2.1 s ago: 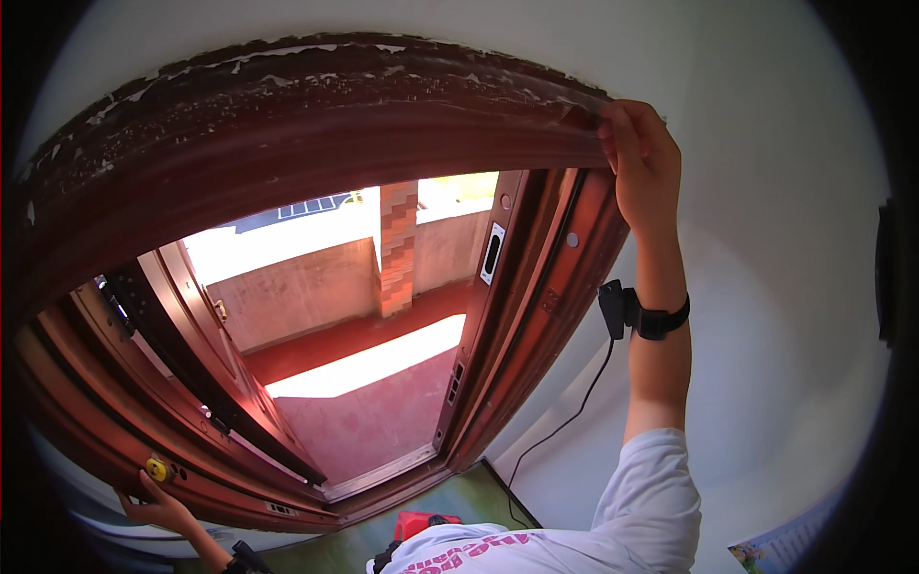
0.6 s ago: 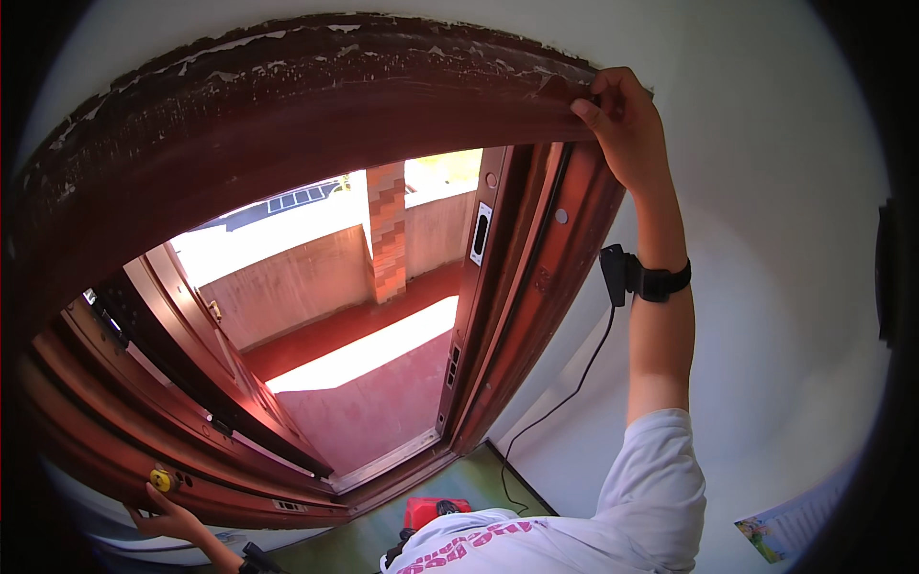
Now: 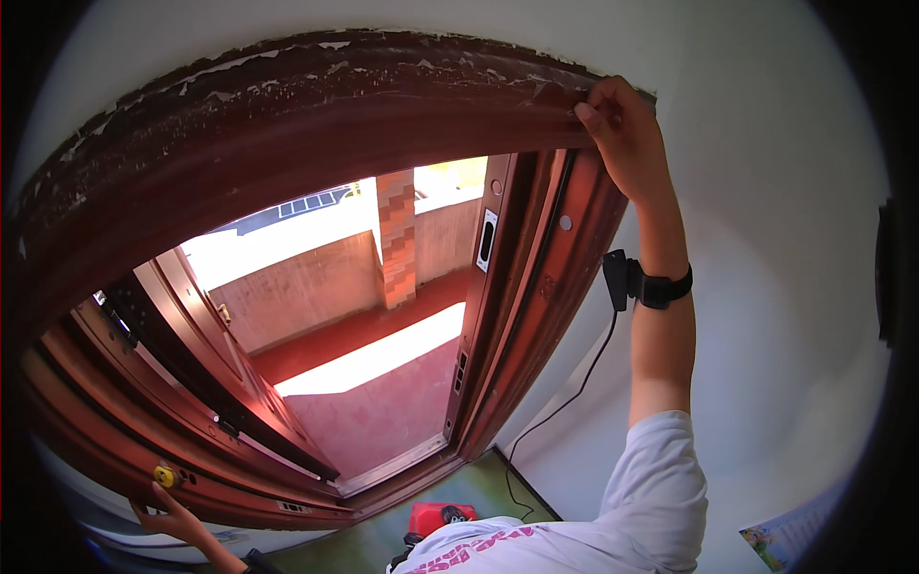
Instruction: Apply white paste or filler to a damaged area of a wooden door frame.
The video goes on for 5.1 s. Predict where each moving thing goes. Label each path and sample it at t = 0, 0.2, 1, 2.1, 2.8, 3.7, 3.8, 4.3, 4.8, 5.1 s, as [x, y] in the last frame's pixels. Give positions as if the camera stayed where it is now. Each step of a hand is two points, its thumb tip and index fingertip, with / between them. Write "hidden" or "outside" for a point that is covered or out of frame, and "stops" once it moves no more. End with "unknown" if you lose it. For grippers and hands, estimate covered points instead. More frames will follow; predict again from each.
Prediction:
clear plastic film strip: [583, 98] [582, 101] [578, 99] [574, 111] [582, 106] [611, 117] [612, 115] [600, 109] [674, 122] [638, 175]
right hand: [565, 116]/[597, 109] [560, 113]/[594, 108] [572, 102]/[598, 107] [567, 115]/[579, 114] [575, 112]/[589, 114] [627, 115]/[627, 120] [628, 114]/[623, 111] [601, 112]/[607, 126] [674, 115]/[668, 124] [654, 172]/[641, 164]

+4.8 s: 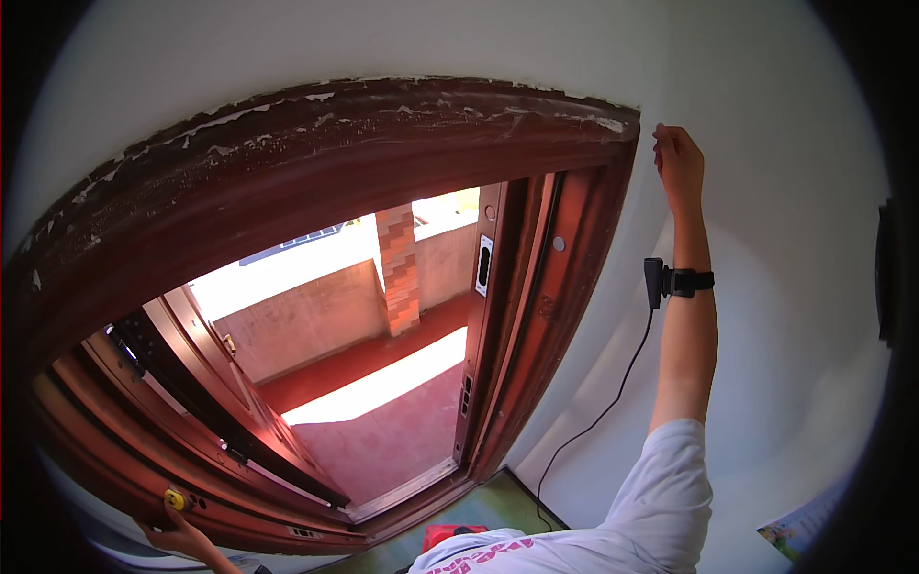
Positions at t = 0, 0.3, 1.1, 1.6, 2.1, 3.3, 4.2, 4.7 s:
clear plastic film strip: [656, 131] [624, 188] hidden hidden hidden hidden hidden hidden
clear plastic film strip: hidden hidden hidden hidden [508, 121] [518, 121] [516, 124] [541, 133]
left hand: [158, 501]/[134, 513] [157, 501]/[134, 513] [148, 496]/[114, 516] [105, 457]/[80, 471] [114, 471]/[88, 475] [124, 483]/[98, 481] [128, 486]/[101, 483] unknown
right hand: [656, 124]/[651, 133] [639, 183]/[626, 177] [576, 456]/[585, 453] [585, 289]/[584, 281] [522, 118]/[526, 109] [534, 114]/[534, 107] [531, 115]/[529, 111] [556, 126]/[555, 118]

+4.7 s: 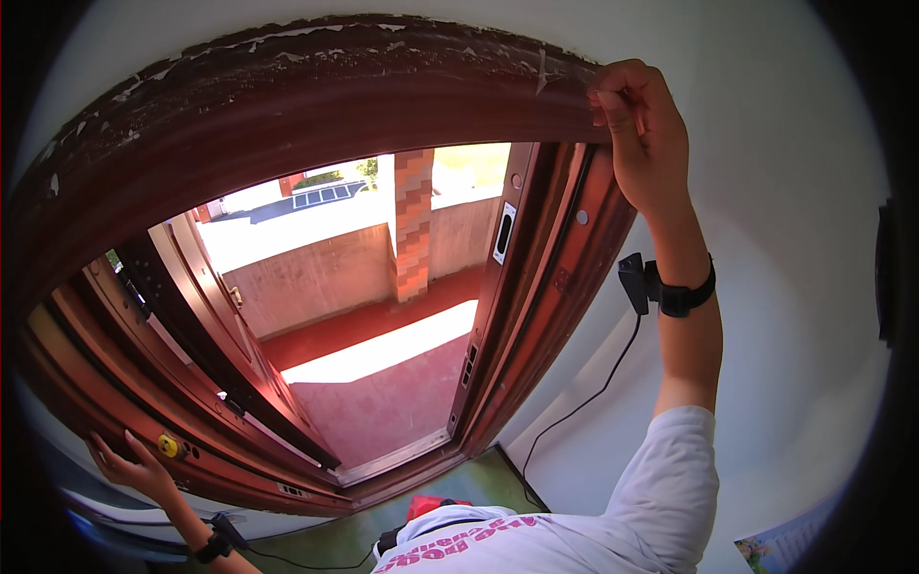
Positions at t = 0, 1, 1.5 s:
right hand: [600, 90]/[601, 83] [403, 120]/[415, 94] [435, 348]/[431, 344]

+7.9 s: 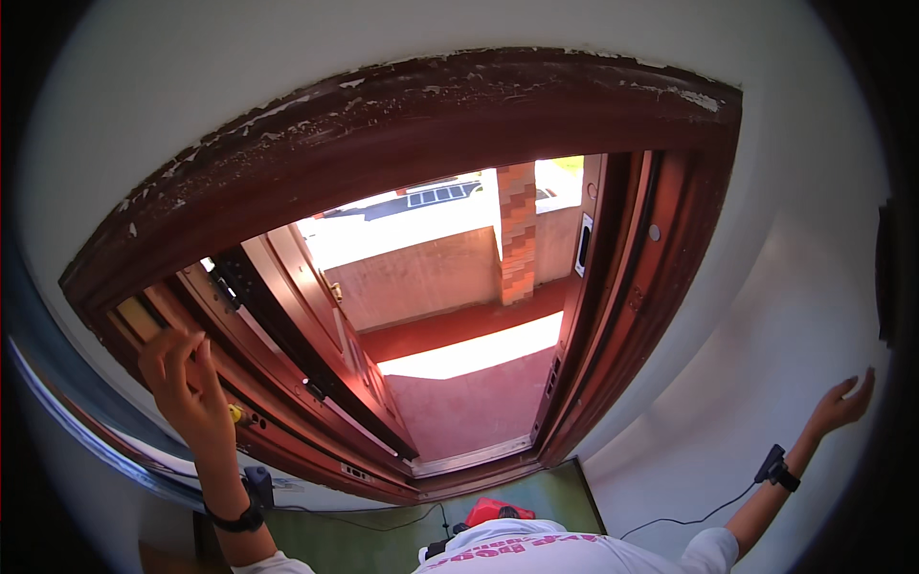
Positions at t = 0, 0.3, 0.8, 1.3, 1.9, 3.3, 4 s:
left hand: [213, 335]/[207, 330] [224, 428]/[218, 424] [233, 420]/[197, 427] [251, 392]/[221, 405] [249, 404]/[229, 407] [246, 408]/[205, 425] [248, 410]/[208, 427]

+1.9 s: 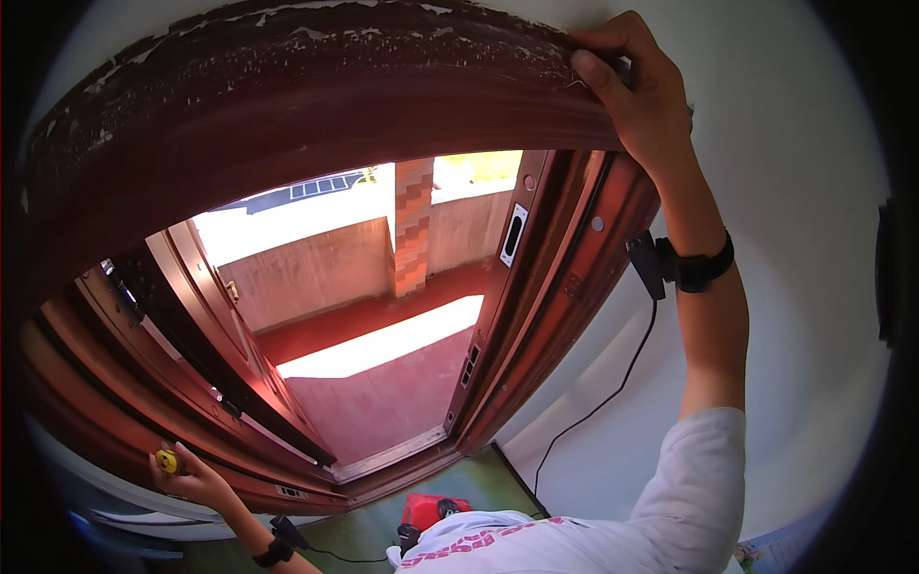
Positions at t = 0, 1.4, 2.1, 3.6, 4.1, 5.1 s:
clear plastic film strip: hidden hidden [571, 88] [606, 81] [573, 74] [567, 62]
left hand: [174, 443]/[153, 451] [168, 446]/[133, 476] [170, 448]/[136, 479] stops
right hand: [572, 81]/[581, 47] [570, 42]/[580, 34] [581, 96]/[589, 93] [621, 78]/[620, 80] [590, 74]/[584, 62] [579, 36]/[597, 79]

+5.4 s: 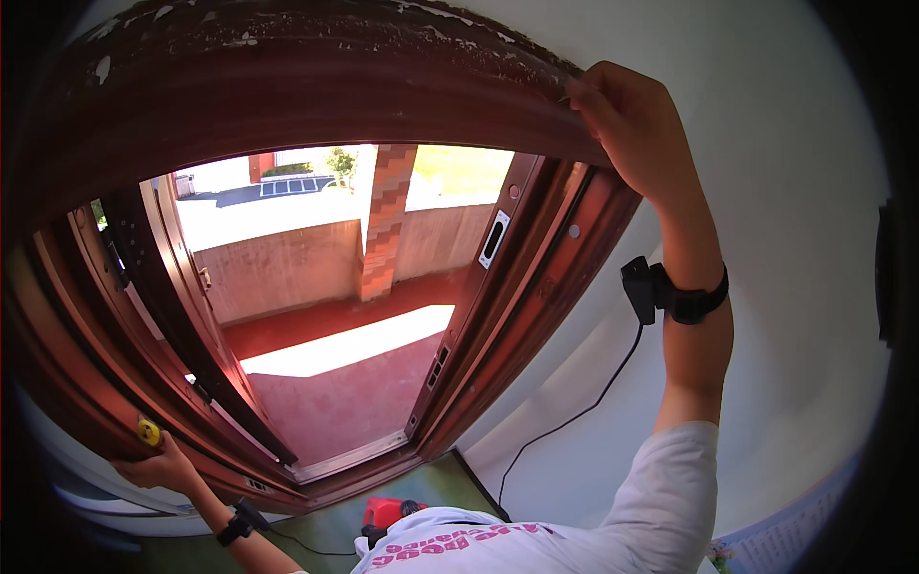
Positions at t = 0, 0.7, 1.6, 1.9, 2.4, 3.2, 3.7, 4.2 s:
clear plastic film strip: [563, 89] [603, 133] hidden hidden hidden hidden hidden hidden
left hand: [149, 424]/[111, 453] [153, 421]/[113, 453] [142, 422]/[106, 452] [147, 421]/[109, 451] [146, 424]/[109, 454] [147, 423]/[110, 453] [155, 442]/[112, 456] [144, 430]/[103, 453]
right hand: [570, 79]/[585, 115] [667, 159]/[641, 164] [625, 272]/[627, 272] [550, 100]/[556, 86] [509, 61]/[516, 55] [549, 239]/[544, 245] [511, 427]/[518, 427] [580, 275]/[582, 270]

